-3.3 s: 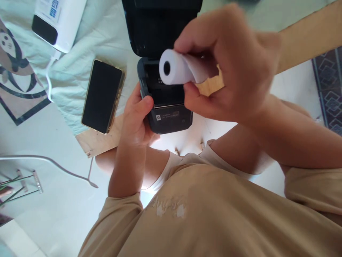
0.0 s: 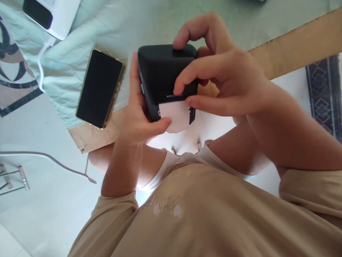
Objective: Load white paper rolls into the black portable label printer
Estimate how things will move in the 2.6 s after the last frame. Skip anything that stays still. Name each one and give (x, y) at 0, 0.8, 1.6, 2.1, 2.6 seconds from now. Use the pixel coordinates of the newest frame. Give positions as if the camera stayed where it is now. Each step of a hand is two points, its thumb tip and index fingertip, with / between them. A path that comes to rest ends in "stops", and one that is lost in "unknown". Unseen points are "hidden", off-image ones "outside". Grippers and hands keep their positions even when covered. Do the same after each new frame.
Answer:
black portable label printer: (168, 82) (167, 88) (170, 85) (168, 86) (166, 73)
left hand: (170, 123)/(140, 56) (151, 91)/(151, 69) (133, 73)/(157, 58) (136, 76)/(151, 74) (148, 78)/(158, 71)
right hand: (185, 98)/(176, 95) (182, 105)/(160, 49) unknown

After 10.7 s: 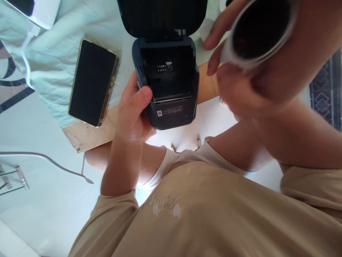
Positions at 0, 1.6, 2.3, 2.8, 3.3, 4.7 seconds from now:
black portable label printer: (166, 71) (161, 67) (161, 66) (166, 67) (164, 68) (164, 80)
white paper roll: hidden (164, 89) (169, 93) (173, 91) (173, 99) (172, 117)
left hand: (151, 79)/(161, 69) (161, 86)/(154, 69) (174, 93)/(155, 70) (176, 103)/(154, 68) (178, 104)/(155, 66) (150, 95)/(155, 54)

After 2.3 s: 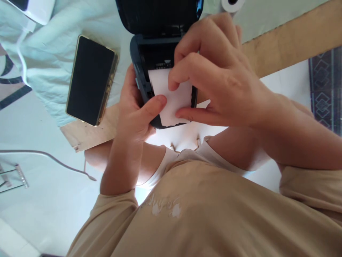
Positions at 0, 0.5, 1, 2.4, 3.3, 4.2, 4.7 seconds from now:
black portable label printer: (160, 63) (165, 65) (164, 65) (164, 78) (165, 77) (164, 73) (163, 65)
white paper roll: (168, 91) (173, 90) (173, 97) (172, 116) stops
left hand: (173, 91)/(154, 68) (175, 101)/(153, 66) (178, 103)/(154, 63) (148, 94)/(155, 51) (136, 81)/(158, 63) (137, 85)/(147, 59) (152, 88)/(156, 57)

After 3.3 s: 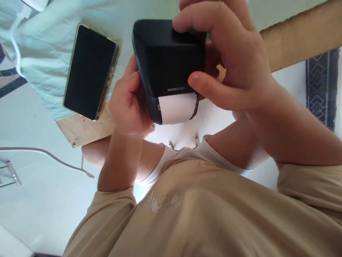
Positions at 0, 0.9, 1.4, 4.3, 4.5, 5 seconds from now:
black portable label printer: (168, 70) (168, 66) (167, 57) (172, 66) stops
white paper roll: hidden hidden hidden (226, 11) (230, 10) (220, 64)
left hand: (137, 75)/(161, 56) (139, 78)/(150, 52) (155, 81)/(160, 48) (162, 87)/(164, 60) (158, 86)/(163, 58) (159, 84)/(166, 57)
right hand: (195, 77)/(167, 28) (184, 75)/(175, 10) (186, 36)/(176, 30) (221, 32)/outside (221, 28)/outside (214, 77)/(202, 49)

